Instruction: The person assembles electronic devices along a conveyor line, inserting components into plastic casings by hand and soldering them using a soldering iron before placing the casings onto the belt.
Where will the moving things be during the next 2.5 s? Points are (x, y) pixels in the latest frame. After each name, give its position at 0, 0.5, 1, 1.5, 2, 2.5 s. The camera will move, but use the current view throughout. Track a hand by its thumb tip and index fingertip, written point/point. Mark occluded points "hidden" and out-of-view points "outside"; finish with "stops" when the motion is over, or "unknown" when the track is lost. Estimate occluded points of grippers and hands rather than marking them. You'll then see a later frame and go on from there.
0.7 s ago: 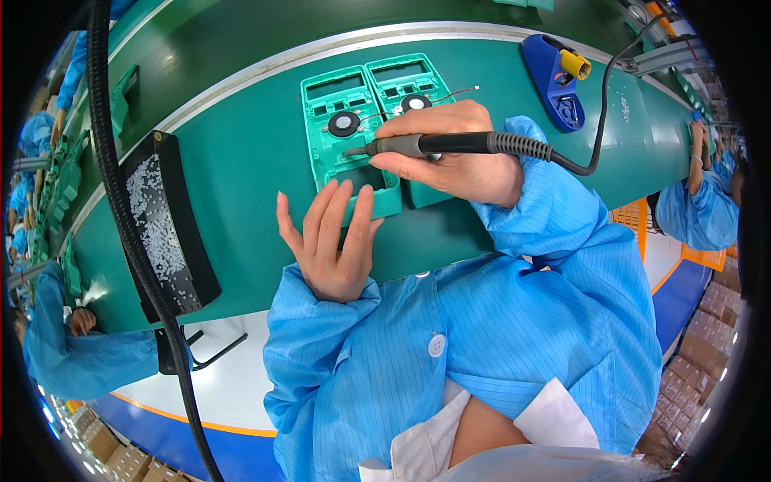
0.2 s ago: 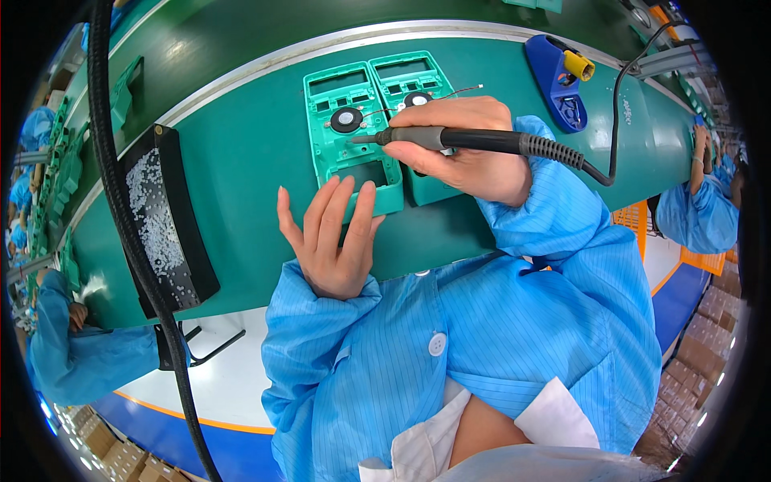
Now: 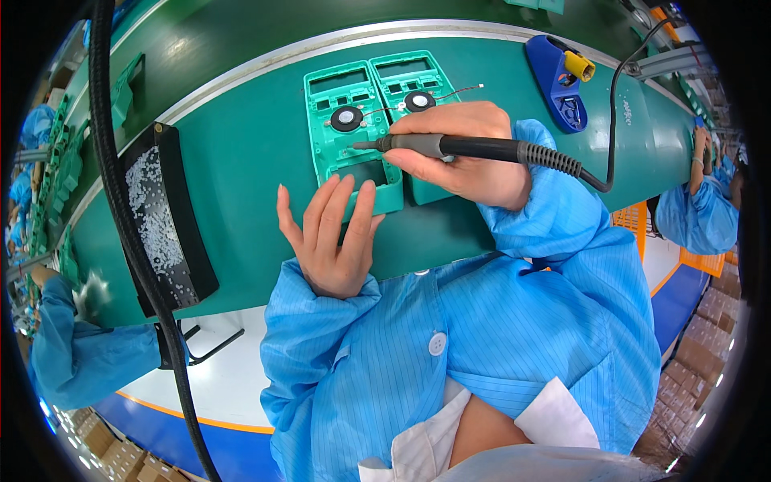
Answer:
black and grey soldering iron: (465, 146) (457, 156) (455, 159) (453, 164) (466, 155) (538, 103)
left hand: (375, 216)/(368, 187) (376, 216)/(367, 187) (377, 216)/(370, 186) (377, 216)/(368, 186) (375, 217)/(366, 187) (394, 219)/(390, 170)
right hand: (392, 159)/(394, 134) (384, 169)/(389, 145) (384, 171)/(389, 146) (383, 174)/(388, 149) (392, 168)/(396, 140) (494, 105)/(510, 58)

